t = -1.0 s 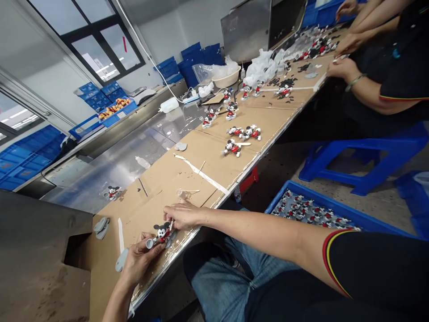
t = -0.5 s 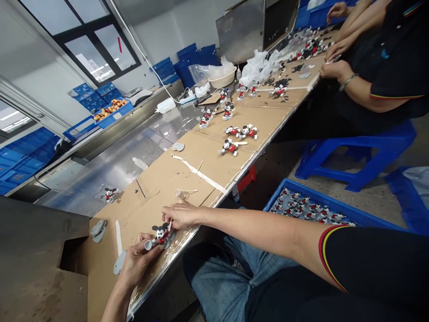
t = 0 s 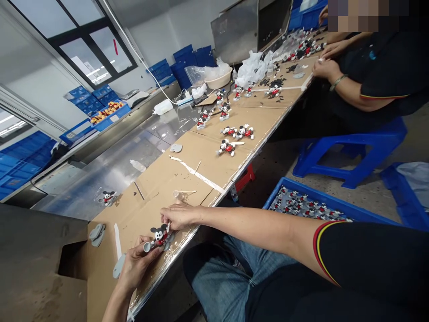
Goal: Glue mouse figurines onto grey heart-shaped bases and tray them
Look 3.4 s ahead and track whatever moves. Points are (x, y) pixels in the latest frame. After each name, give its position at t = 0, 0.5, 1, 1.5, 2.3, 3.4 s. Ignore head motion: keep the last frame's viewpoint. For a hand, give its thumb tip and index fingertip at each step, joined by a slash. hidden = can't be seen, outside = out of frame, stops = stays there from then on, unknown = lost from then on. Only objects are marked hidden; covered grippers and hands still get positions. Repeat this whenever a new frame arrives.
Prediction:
mouse figurine on grey base: (158, 237) (158, 237) (158, 237) (159, 237) (170, 255) (222, 286)
left hand: (160, 248)/(161, 245) (160, 249)/(160, 246) (160, 249)/(160, 245) (160, 248)/(160, 248) (167, 275)/(177, 268) (215, 285)/(218, 279)
right hand: (169, 230)/(163, 224) (168, 231)/(164, 225) (169, 233)/(163, 225) (168, 232)/(163, 224) (176, 246)/(165, 242) (208, 281)/(200, 262)

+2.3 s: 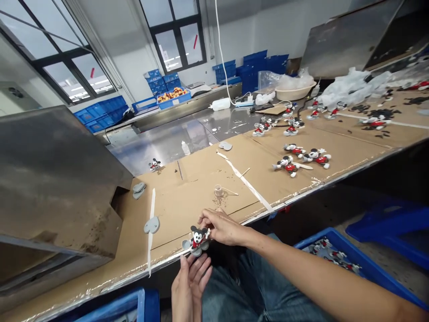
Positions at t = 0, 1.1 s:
mouse figurine on grey base: (197, 240) (240, 301)
left hand: (189, 256)/(198, 254) (235, 296)/(236, 291)
right hand: (205, 235)/(198, 225) (250, 290)/(234, 265)

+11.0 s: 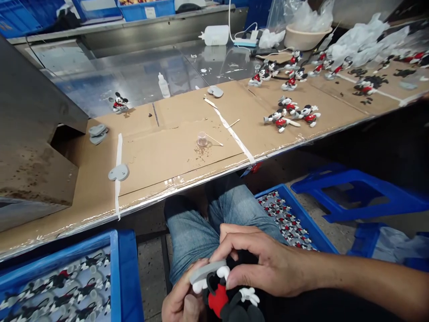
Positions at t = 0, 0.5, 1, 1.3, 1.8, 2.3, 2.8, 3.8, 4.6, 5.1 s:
mouse figurine on grey base: (219, 295) (218, 290) (210, 270) (202, 238) (200, 240) (195, 237) (199, 225) outside outside outside
right hand: (224, 286)/(212, 272) (221, 280)/(215, 263) (217, 254)/(214, 250) (211, 235)/(216, 235) (209, 237)/(214, 238) (204, 233)/(207, 238) (205, 224)/(206, 236) (124, 310)/(135, 310) (155, 299)/(162, 291) (159, 296)/(162, 288)

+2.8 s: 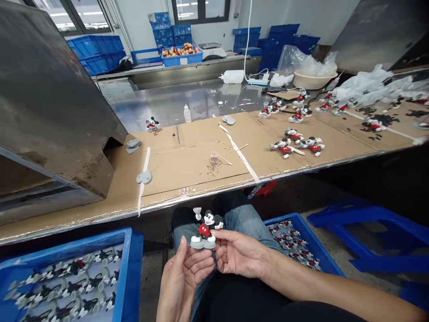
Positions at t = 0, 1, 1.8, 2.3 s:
mouse figurine on grey base: (204, 231) (105, 310) outside outside
left hand: (190, 235)/(201, 244) outside outside outside
right hand: (210, 231)/(210, 241) (139, 285)/(144, 293) (160, 290)/(165, 287) (163, 288)/(166, 284)

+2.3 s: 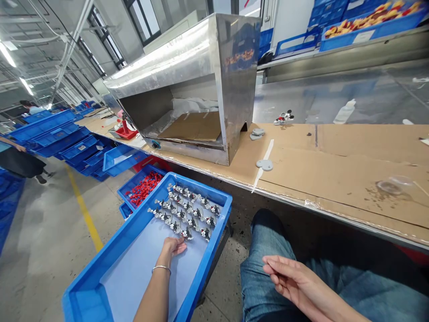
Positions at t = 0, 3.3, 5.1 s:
grey heart-shaped base: outside outside (327, 183)
left hand: (182, 234)/(183, 236) (301, 139)/(287, 146) (322, 169)/(314, 169)

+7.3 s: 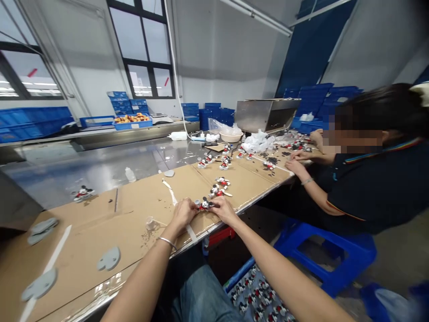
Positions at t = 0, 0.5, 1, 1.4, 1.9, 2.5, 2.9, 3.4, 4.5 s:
right hand: (207, 207)/(207, 207) (208, 210)/(206, 206) (208, 210)/(206, 208) (205, 214)/(205, 200) (202, 199)/(203, 203) (204, 209)/(206, 205) (207, 216)/(206, 201) stops

